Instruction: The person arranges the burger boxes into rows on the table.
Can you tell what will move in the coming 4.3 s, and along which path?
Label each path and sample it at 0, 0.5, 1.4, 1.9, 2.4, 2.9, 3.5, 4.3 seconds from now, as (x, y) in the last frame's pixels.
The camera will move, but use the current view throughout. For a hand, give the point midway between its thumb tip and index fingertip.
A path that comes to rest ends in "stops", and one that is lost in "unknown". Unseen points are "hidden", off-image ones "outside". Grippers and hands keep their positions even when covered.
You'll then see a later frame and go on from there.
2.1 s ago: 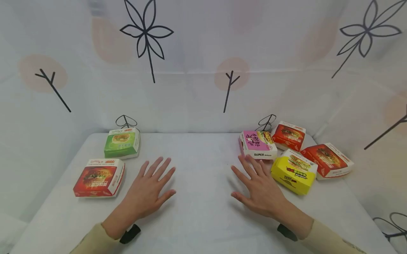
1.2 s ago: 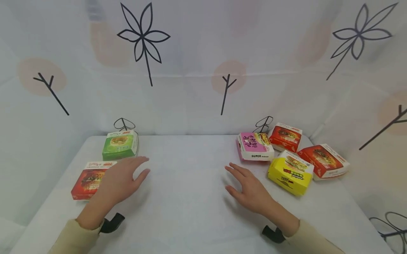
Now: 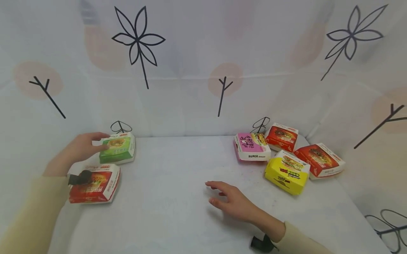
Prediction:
green and white burger box: (118, 148) (118, 149) (141, 152) (159, 157) (173, 159) (179, 159) (181, 157) (183, 156)
left hand: (114, 143) (114, 145) (141, 148) (158, 152) (172, 155) (178, 154) (181, 153) (184, 155)
right hand: (213, 193) (208, 193) (205, 173) (204, 165) (201, 157) (199, 151) (196, 146) (198, 146)

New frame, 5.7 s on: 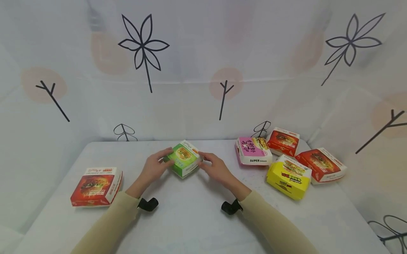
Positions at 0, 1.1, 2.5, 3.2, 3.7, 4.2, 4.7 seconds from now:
right hand: (204, 158) (200, 151) (198, 155) (200, 157) stops

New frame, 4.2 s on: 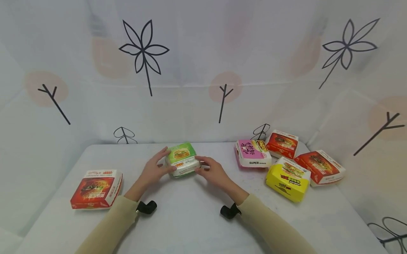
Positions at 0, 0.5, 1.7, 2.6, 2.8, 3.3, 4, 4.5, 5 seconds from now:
left hand: (178, 159) (180, 160) (181, 155) (180, 153) (180, 153) (177, 154) (158, 159) (123, 167) (103, 178)
right hand: (201, 164) (200, 162) (197, 156) stops

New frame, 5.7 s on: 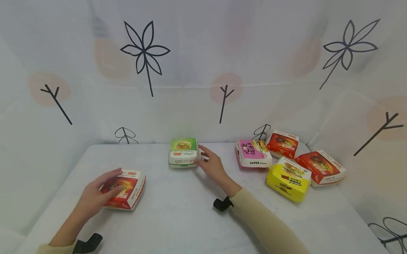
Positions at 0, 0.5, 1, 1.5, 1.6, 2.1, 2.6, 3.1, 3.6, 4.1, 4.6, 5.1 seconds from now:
red and white burger box: (123, 190) (145, 191) (165, 191) (177, 190) (178, 190) (179, 190) (179, 190) (180, 191) stops
left hand: (128, 179) (152, 182) (173, 183) (186, 181) (186, 181) (177, 184) (175, 186) (171, 183) (176, 185) (178, 186) stops
right hand: (202, 153) (200, 156) (192, 169) (190, 177) (190, 178) (191, 179) (194, 178) (197, 182) (196, 182) (195, 176) (192, 176) (191, 179)

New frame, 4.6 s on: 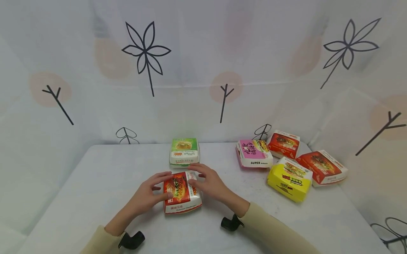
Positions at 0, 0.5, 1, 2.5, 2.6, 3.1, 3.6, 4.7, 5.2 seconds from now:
red and white burger box: (182, 193) (183, 193) (183, 193) (182, 193) (183, 193) (182, 192) (182, 191) (181, 186) (181, 183)
left hand: (180, 185) (181, 185) (178, 196) (173, 187) (173, 186) (175, 184) (178, 185) (178, 178) (177, 175)
right hand: (192, 176) (192, 179) (192, 179) (193, 186) (193, 186) (192, 186) (192, 186) (194, 180) (193, 178)

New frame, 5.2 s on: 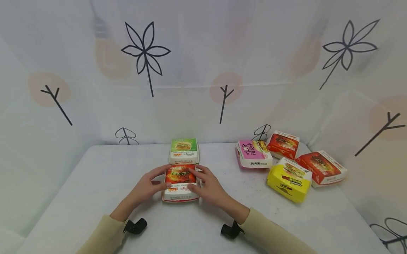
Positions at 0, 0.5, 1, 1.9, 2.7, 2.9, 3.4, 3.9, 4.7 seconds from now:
pink and white burger box: (254, 154) (254, 154) (254, 154) (254, 154) (254, 154) (253, 154) (249, 154) (240, 154) (231, 154)
left hand: (177, 176) (177, 175) (178, 175) (177, 176) (179, 177) (178, 177) (179, 178) (178, 177) (196, 136)
right hand: (193, 178) (193, 177) (193, 178) (218, 166) (265, 143) (266, 146) (261, 149) (251, 150) (243, 150)

